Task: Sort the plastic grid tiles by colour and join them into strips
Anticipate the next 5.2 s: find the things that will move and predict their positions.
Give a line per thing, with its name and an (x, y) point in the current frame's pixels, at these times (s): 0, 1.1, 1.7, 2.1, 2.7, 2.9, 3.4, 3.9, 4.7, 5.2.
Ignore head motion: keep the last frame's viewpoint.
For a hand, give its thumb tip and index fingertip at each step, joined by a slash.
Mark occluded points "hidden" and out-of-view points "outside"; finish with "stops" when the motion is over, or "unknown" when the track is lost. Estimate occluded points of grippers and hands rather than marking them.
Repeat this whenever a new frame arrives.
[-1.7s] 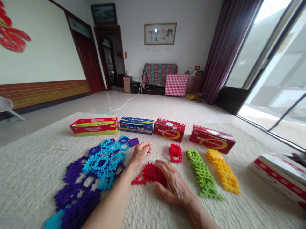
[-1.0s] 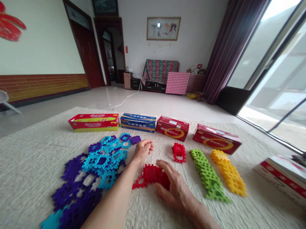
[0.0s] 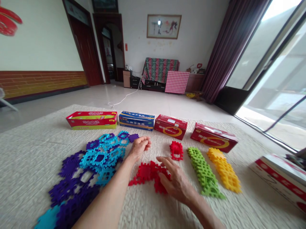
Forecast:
red square window tile: (163, 170) (177, 156) (178, 154) (178, 154) (178, 154) hidden hidden hidden hidden hidden
red square window tile: (161, 184) (161, 184) (161, 184) (167, 177) (173, 178) (176, 164) (177, 159) (177, 159) (177, 159) hidden
red solid square tile: (144, 172) (144, 172) (144, 172) (144, 172) (144, 172) (144, 172) (144, 172) (144, 172) (145, 172) (176, 164)
red triangle tile: (154, 167) (154, 167) (154, 167) (154, 167) (154, 167) (154, 167) (154, 167) (155, 163) (158, 162) (158, 162)
right hand: (165, 172)/(157, 161) (181, 162)/(177, 149) (173, 171)/(169, 166) (174, 184)/(169, 182) (177, 183)/(171, 174) (180, 172)/(174, 163) (180, 164)/(174, 156) (162, 169)/(159, 170) (149, 179)/(145, 180) (183, 164)/(181, 167)

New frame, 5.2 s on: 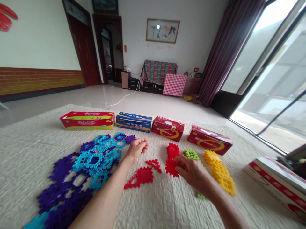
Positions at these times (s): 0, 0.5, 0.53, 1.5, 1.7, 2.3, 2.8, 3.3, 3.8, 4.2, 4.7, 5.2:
red solid square tile: (145, 175) (145, 175) (145, 175) (143, 175) (145, 174) (156, 181) (173, 167) stops
red triangle tile: (154, 165) (154, 165) (154, 165) (154, 165) (154, 165) (154, 165) (154, 165) (154, 165) (151, 170) (150, 179) (172, 171) (172, 174)
right hand: (179, 166)/(177, 169) (183, 163)/(181, 165) (183, 163)/(181, 165) (149, 181)/(144, 184) (153, 176)/(147, 175) (160, 191)/(156, 180) (179, 175)/(170, 164) (178, 172)/(172, 163) (158, 180)/(150, 178) (158, 183)/(149, 176) (178, 176)/(171, 164) (179, 183)/(171, 169)

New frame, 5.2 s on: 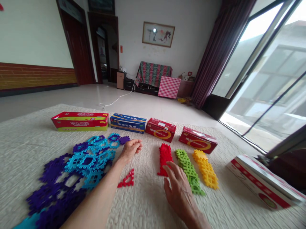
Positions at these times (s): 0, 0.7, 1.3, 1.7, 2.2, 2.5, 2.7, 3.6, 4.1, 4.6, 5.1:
red triangle tile: (128, 180) (131, 175) (152, 178) (152, 186) (158, 184) (164, 180) (164, 175) (162, 176) (169, 178) stops
light blue grid tile: hidden hidden hidden hidden hidden hidden hidden (93, 168) (93, 168) (93, 165) (109, 168)
light blue square frame tile: (87, 161) (87, 161) (87, 161) (87, 161) (87, 161) (87, 161) (87, 161) (87, 161) (87, 160) (87, 158) (98, 161)
left hand: (140, 144)/(141, 142) (133, 178)/(136, 173) (152, 179)/(156, 169) (143, 179)/(151, 179) (151, 182)/(153, 181) (158, 178)/(158, 178) (159, 178)/(158, 177) (152, 173)/(155, 175) (87, 157)/(90, 149) (83, 161)/(83, 153) (93, 160)/(94, 152)
right hand: (169, 180)/(162, 167) (160, 186)/(157, 189) (167, 195)/(160, 183) (156, 203)/(155, 186) (167, 193)/(158, 181) (173, 188)/(165, 176) (172, 187)/(165, 174) (167, 187)/(162, 177) (110, 185)/(104, 170) (99, 173)/(98, 160) (115, 170)/(109, 166)

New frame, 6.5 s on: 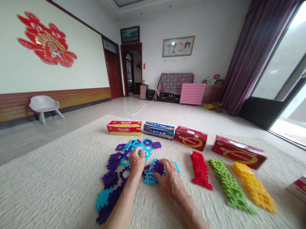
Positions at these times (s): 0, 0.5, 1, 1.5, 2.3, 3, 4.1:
light blue open frame tile: (145, 154) (159, 161) (169, 163) (168, 161) (168, 161) (168, 161) hidden
light blue ring tile: hidden hidden hidden (138, 147) (135, 148) (145, 146) (157, 164)
left hand: (143, 151)/(144, 148) (157, 159)/(159, 154) (160, 158)/(161, 149) (128, 147)/(132, 142) (128, 146)/(131, 147) (130, 145)/(133, 142) (136, 151)/(138, 152)
right hand: (157, 173)/(157, 163) (160, 171)/(159, 160) (168, 167)/(168, 158) (145, 152)/(142, 146) (140, 152)/(137, 150) (142, 148)/(143, 150) (154, 150)/(150, 148)

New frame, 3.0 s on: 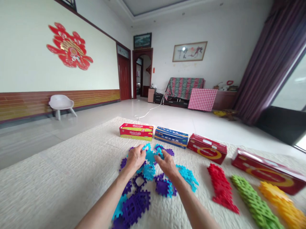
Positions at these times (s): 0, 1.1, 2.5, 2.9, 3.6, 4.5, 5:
light blue ring tile: (159, 153) (171, 174) stops
light blue ring tile: (160, 148) (160, 148) (168, 149) (190, 163) (197, 170) hidden hidden
small light blue tile: hidden (159, 148) hidden (164, 145) (186, 175) hidden hidden
left hand: (143, 150)/(146, 148) (147, 157)/(150, 157) unknown
right hand: (157, 155)/(157, 157) (167, 158)/(163, 155) (171, 149)/(169, 148) (192, 163)/(189, 157) (187, 185)/(184, 166) (183, 183)/(178, 174) (183, 182)/(178, 175)

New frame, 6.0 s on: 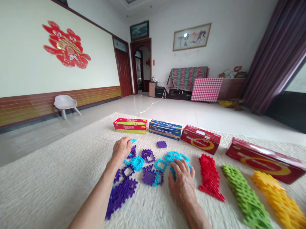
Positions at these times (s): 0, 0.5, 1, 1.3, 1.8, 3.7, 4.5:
light blue square window tile: (156, 179) (156, 179) (156, 179) (155, 178) (170, 171) hidden hidden
purple solid square tile: (149, 177) (149, 177) (149, 177) (149, 177) (132, 150) hidden hidden
light blue lattice tile: (138, 163) (138, 163) (138, 163) (138, 163) (138, 163) (138, 163) (139, 157)
left hand: (131, 142)/(134, 140) (152, 170)/(156, 163) (148, 181)/(153, 176) (148, 177)/(153, 178) (131, 148)/(136, 143) (135, 163)/(135, 162) (135, 154)/(138, 151)
right hand: (173, 173)/(170, 164) (170, 176)/(166, 164) (166, 178)/(162, 167) (159, 180)/(155, 174) (168, 168)/(168, 169) (170, 174)/(161, 167) (172, 175)/(163, 169)

